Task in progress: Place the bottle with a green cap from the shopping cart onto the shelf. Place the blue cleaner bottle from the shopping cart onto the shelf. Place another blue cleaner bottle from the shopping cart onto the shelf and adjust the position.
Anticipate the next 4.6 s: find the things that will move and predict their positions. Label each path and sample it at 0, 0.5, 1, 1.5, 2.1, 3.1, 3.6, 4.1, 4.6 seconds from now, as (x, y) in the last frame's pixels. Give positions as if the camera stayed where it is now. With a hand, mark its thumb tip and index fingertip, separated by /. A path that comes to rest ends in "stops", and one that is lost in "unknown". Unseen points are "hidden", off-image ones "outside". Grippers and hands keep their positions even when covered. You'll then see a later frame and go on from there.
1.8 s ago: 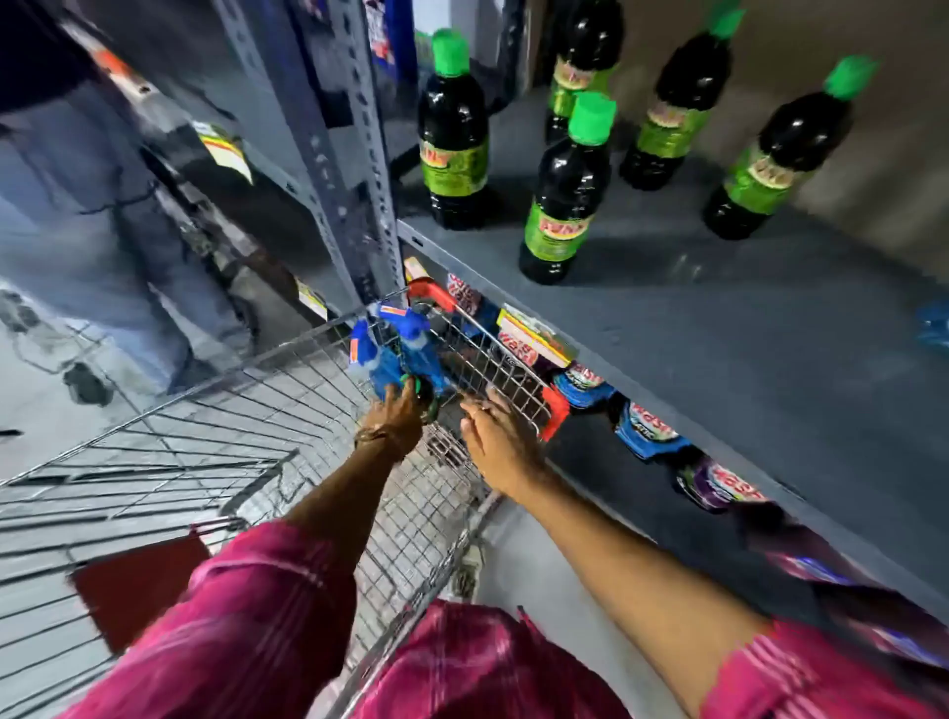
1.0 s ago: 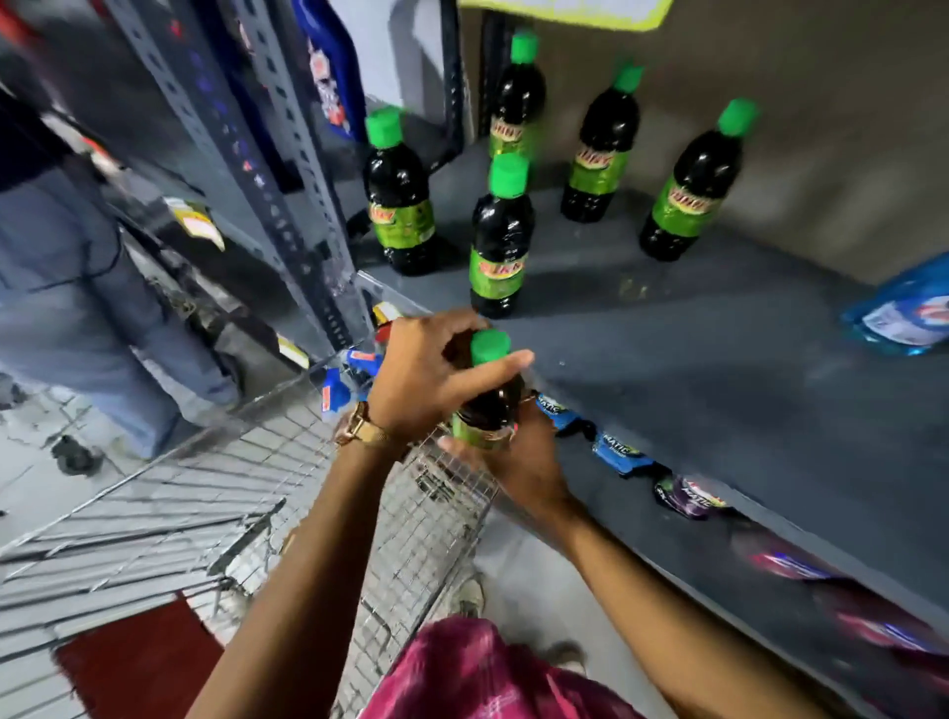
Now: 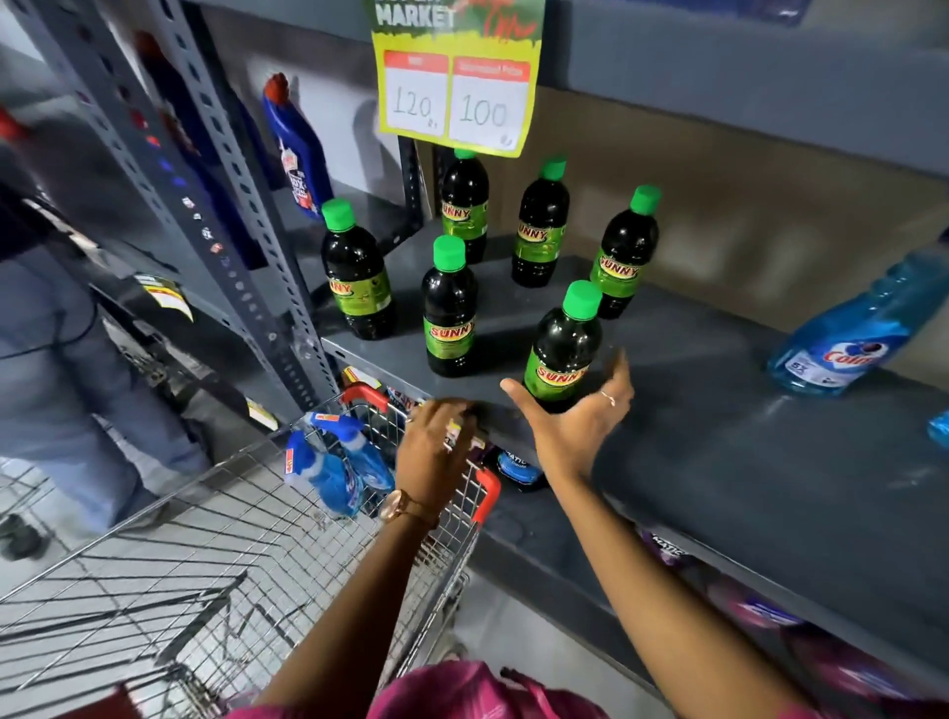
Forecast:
blue spray cleaner bottle: (328, 477) (317, 464) (332, 486) (653, 471) outside outside stops
blue spray cleaner bottle: (363, 457) (363, 457) (363, 457) (363, 457) (363, 457) (363, 457) (363, 457) (363, 450) (374, 480)
left hand: (469, 418)/(468, 407) (329, 471)/(278, 445) (337, 432)/(335, 434) (605, 518)/(609, 454) outside (509, 473)/(528, 469) (326, 457)/(310, 411) (345, 424)/(357, 399) (392, 422)/(374, 409)
right hand: (509, 378)/(606, 352) (366, 566)/(394, 521) (373, 566)/(407, 483) (576, 516)/(626, 464) outside (536, 568)/(560, 525) (389, 563)/(439, 523) (405, 557)/(433, 540) (382, 543)/(444, 470)

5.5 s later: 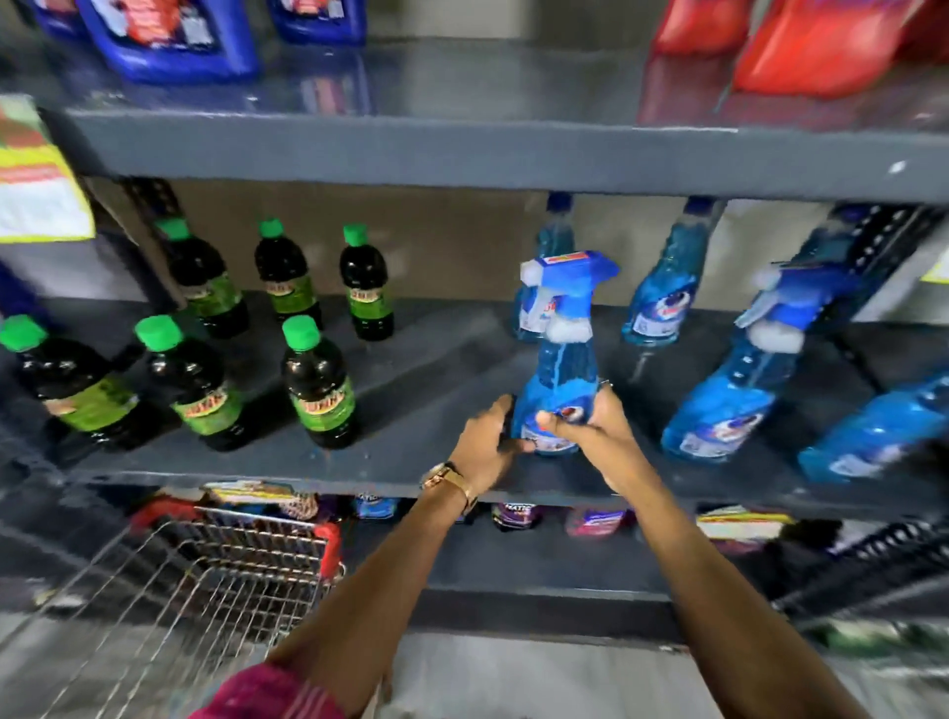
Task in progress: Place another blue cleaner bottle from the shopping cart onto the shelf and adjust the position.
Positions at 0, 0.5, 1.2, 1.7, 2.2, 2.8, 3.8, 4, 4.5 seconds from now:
blue spray cleaner bottle: (560, 374) (572, 377) (572, 377) (574, 378) (571, 377) (573, 382) stops
left hand: (536, 449)/(521, 418) (530, 463)/(513, 436) (529, 459)/(516, 428) (529, 461)/(519, 432) (528, 463)/(516, 436) (689, 509)/(662, 458) (664, 480)/(645, 428) (663, 474)/(644, 434) (535, 455)/(501, 417)
right hand: (537, 423)/(550, 394) (559, 449)/(577, 412) (561, 455)/(581, 421) (560, 459)/(582, 420) (557, 459)/(577, 416) (691, 447)/(742, 403) (693, 462)/(706, 431) (691, 467)/(719, 421) (551, 456)/(594, 412)

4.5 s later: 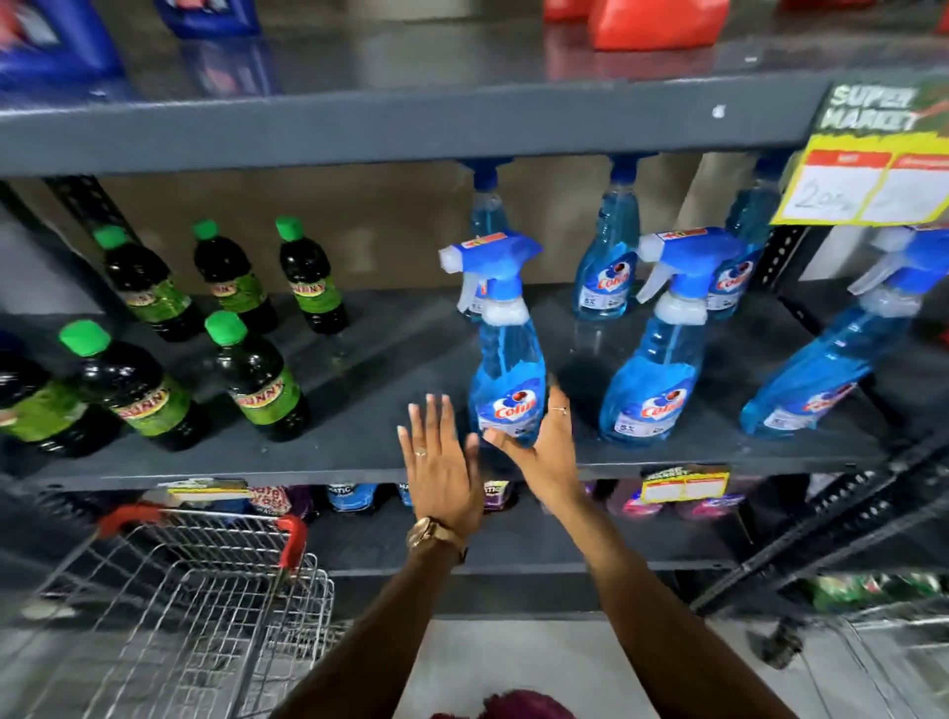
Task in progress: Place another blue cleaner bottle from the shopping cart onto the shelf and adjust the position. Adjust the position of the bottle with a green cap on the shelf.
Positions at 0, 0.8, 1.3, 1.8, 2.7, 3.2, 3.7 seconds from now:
dark bottle with green cap: (259, 379) (259, 379) (259, 379) (259, 379) (262, 374) (272, 388) (279, 384)
blue spray cleaner bottle: (663, 359) (663, 359) (663, 359) (660, 357) (611, 413) stops
blue spray cleaner bottle: (509, 357) (491, 360) stops
left hand: (468, 431)/(439, 397) (449, 441)/(437, 409) (568, 499)/(555, 443) (600, 434)/(576, 404) (258, 440)/(238, 424) (250, 444)/(255, 413) (260, 442)/(252, 411)
right hand: (482, 431)/(528, 385) (478, 438)/(501, 402) (652, 429)/(663, 438) (616, 428)/(656, 394) (254, 437)/(294, 381) (265, 447)/(291, 395) (268, 446)/(304, 391)

